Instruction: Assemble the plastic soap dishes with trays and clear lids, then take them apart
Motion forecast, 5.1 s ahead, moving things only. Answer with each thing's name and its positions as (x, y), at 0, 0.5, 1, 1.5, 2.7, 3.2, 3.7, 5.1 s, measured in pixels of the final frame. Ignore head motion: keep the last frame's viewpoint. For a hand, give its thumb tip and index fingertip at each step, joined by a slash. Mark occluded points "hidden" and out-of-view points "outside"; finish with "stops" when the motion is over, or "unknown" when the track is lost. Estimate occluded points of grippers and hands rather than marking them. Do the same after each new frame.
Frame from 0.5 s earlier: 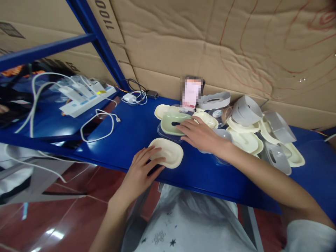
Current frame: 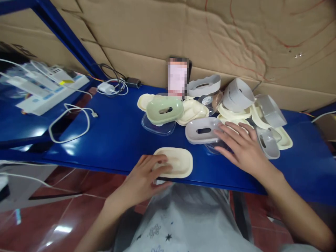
cream soap dish tray: (174, 162) (200, 178) (199, 166) (203, 168) hidden hidden hidden hidden
grey slotted soap dish: (204, 130) (203, 161) (201, 164) (205, 168) (203, 171) (202, 170) (324, 169) (302, 160)
clear plastic lid: (216, 147) (216, 147) (216, 147) (216, 147) (203, 165) (202, 165) (334, 167) (308, 157)
grey slotted soap dish: (268, 143) (268, 143) (268, 143) (268, 143) (268, 143) (268, 143) (268, 143) (260, 158)
left hand: (170, 177)/(173, 168) (187, 175)/(191, 170) (189, 180)/(195, 173) (191, 182)/(197, 177) (189, 178)/(197, 163) (188, 177)/(198, 158) (190, 180)/(198, 166) (188, 176)/(197, 164)
right hand: (213, 146)/(209, 133) (217, 179)/(212, 175) (208, 183)/(203, 178) (212, 187)/(210, 179) (212, 183)/(212, 170) (209, 184)/(206, 171) (306, 180)/outside (262, 176)/(263, 180)

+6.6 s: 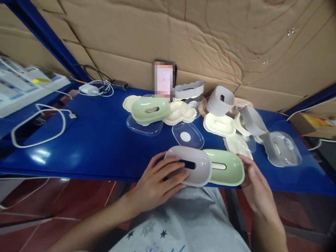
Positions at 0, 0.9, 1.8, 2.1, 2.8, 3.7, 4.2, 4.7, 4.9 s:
grey slotted soap dish: (188, 165) (155, 146) (186, 165) (188, 167) (187, 170) (187, 173) (186, 168) (172, 167) (175, 168)
green slotted soap dish: (223, 167) (211, 147) (210, 137) stops
cream soap dish tray: (220, 168) (198, 172) hidden hidden (187, 169) (187, 172) (186, 168) (173, 167) (175, 168)
clear plastic lid: (188, 136) (188, 136) (188, 136) (188, 136) (188, 136) (188, 136) (188, 136) (192, 143) (205, 145)
left hand: (182, 181)/(188, 174) (158, 162)/(164, 153) (185, 186)/(187, 171) (181, 186)/(185, 174) (174, 185)/(180, 178) (174, 189)/(179, 184) (176, 186)/(181, 177) (164, 182)/(165, 177) (169, 182)/(172, 172)
right hand: (244, 168)/(238, 156) (215, 164)/(213, 150) (194, 185)/(192, 161) (199, 181)/(196, 161) (201, 188)/(198, 158) (197, 199)/(195, 166) (196, 186)/(192, 162) (205, 163)/(200, 156) (224, 162)/(217, 160)

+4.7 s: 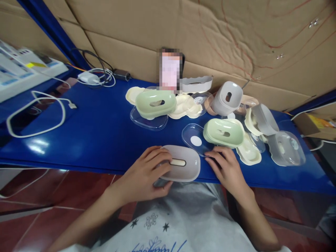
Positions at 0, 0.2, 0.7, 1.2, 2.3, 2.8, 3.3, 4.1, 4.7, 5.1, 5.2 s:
grey slotted soap dish: (178, 163) (181, 164) (191, 168) (190, 164) (105, 138) (98, 130) stops
green slotted soap dish: (224, 132) (224, 132) (224, 132) (224, 132) (215, 140) (202, 156) (193, 140) (185, 147) stops
clear plastic lid: (198, 139) (212, 142) (192, 164) (190, 161) (103, 133) (94, 126) stops
cream soap dish tray: (234, 130) (234, 130) (234, 130) (234, 130) (234, 130) (230, 134) (191, 154) (184, 146) hidden hidden hidden
clear plastic lid: (200, 102) (200, 102) (200, 102) (200, 102) (200, 102) (200, 102) (200, 102) (201, 101) (185, 143) stops
left hand: (170, 177)/(171, 173) (174, 177)/(179, 168) (179, 182)/(189, 167) (181, 178)/(188, 160) (102, 152)/(96, 135) (181, 167)/(186, 160) (180, 155)/(184, 151) (179, 162)/(183, 155) (177, 162)/(182, 140) stops
right hand: (210, 160)/(205, 153) (231, 160)/(224, 157) (217, 162)/(209, 149) (207, 176)/(202, 158) (215, 161)/(210, 149) (225, 158)/(222, 143) (214, 163)/(217, 144) (205, 117)/(197, 106) (196, 160)/(181, 151) (201, 159)/(178, 158) (199, 157)/(178, 156)

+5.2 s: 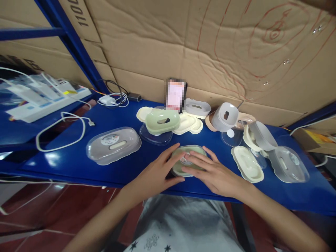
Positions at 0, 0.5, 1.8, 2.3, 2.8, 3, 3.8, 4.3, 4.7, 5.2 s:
green slotted soap dish: (188, 162) (188, 162) hidden (135, 159) stops
clear plastic lid: (188, 159) (189, 158) hidden (133, 155) stops
green slotted soap dish: (163, 121) (163, 121) (185, 153) (189, 162) (189, 160) (196, 156) (197, 173) (198, 174) (198, 173) (195, 170)
cream soap dish tray: (185, 123) (185, 123) (185, 123) (184, 126) (193, 156) (197, 173) (197, 172) (197, 173) (197, 171) hidden
clear plastic lid: (156, 137) (156, 137) (156, 137) (156, 137) (156, 137) (156, 137) (156, 137) (162, 135) (201, 159) (196, 166)
right hand: (202, 172)/(182, 170) (199, 173)/(187, 162) (196, 168)/(191, 160) (192, 130)/(190, 129) (206, 176)/(199, 173) (213, 182)/(203, 175) (214, 151)/(204, 141) (166, 151)/(162, 136) (212, 169)/(202, 156) (209, 185)/(199, 172)

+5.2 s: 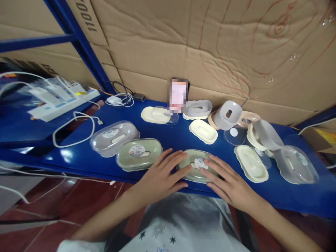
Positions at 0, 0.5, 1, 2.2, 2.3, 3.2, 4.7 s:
green slotted soap dish: (140, 155) (138, 146) (131, 142) stops
clear plastic lid: (138, 151) (137, 142) (128, 138) stops
green slotted soap dish: (197, 167) (178, 144) (167, 136) stops
clear plastic lid: (198, 164) (179, 141) (168, 132) stops
clear plastic lid: (167, 116) (167, 116) (162, 114) (205, 151) (207, 162) (223, 163) (221, 164)
cream soap dish tray: (155, 115) (155, 115) (155, 115) (168, 120) (169, 124) (181, 168) (185, 168)
grey slotted soap dish: (229, 114) (229, 114) (229, 114) (229, 114) (229, 114) (229, 114) (207, 140)
left hand: (185, 181)/(188, 168) (139, 157)/(145, 150) (130, 147)/(126, 129) (155, 122)/(160, 122) unknown
right hand: (211, 183)/(201, 170) (184, 158)/(177, 146) (162, 123)/(157, 114) (201, 154)/(192, 145) (200, 167)/(193, 154) (226, 176)/(224, 162) (223, 145)/(217, 136)

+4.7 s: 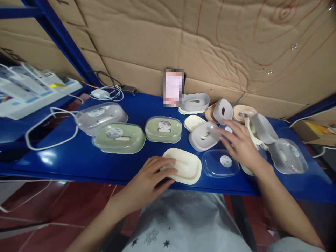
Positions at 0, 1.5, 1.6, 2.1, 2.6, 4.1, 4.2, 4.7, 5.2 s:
grey slotted soap dish: (102, 118) (102, 118) (102, 118) (102, 118) (102, 118) (102, 118) (102, 118) (112, 104) (109, 105)
green slotted soap dish: (120, 139) (120, 139) (120, 139) (120, 139) (120, 139) (120, 139) (121, 138) (123, 127) (123, 125)
clear plastic lid: (100, 114) (100, 114) (100, 114) (100, 114) (100, 114) (100, 114) (100, 114) (108, 99) (106, 100)
clear plastic lid: (117, 134) (117, 134) (117, 134) (117, 134) (117, 134) (117, 134) (118, 133) (120, 121) (121, 119)
green slotted soap dish: (163, 130) (163, 130) (163, 130) (163, 130) (163, 130) (163, 130) (161, 130) (145, 111) (149, 109)
clear plastic lid: (164, 126) (164, 126) (164, 126) (164, 126) (164, 126) (164, 126) (161, 126) (145, 106) (148, 105)
clear plastic lid: (220, 163) (220, 163) (220, 163) (223, 158) (182, 165) (181, 161) (181, 161) (181, 161) (173, 159)
grey slotted soap dish: (205, 136) (185, 168) (186, 169) (184, 170) (182, 168) (180, 164) (180, 164) (180, 164) (172, 164)
left hand: (171, 177)/(177, 175) (175, 184)/(181, 169) (175, 184)/(182, 170) (171, 185)/(179, 163) (174, 184)/(177, 157) (124, 148)/(106, 122) (118, 137)/(103, 115) (120, 124)/(116, 109) (166, 183)/(169, 166)
right hand: (221, 141)/(215, 132) (195, 189)/(185, 180) (197, 190)/(186, 182) (227, 170)/(225, 154) (191, 182)/(179, 173) (177, 149)/(168, 137) (171, 139)/(164, 127) (163, 121)/(152, 112) (239, 177)/(236, 160)

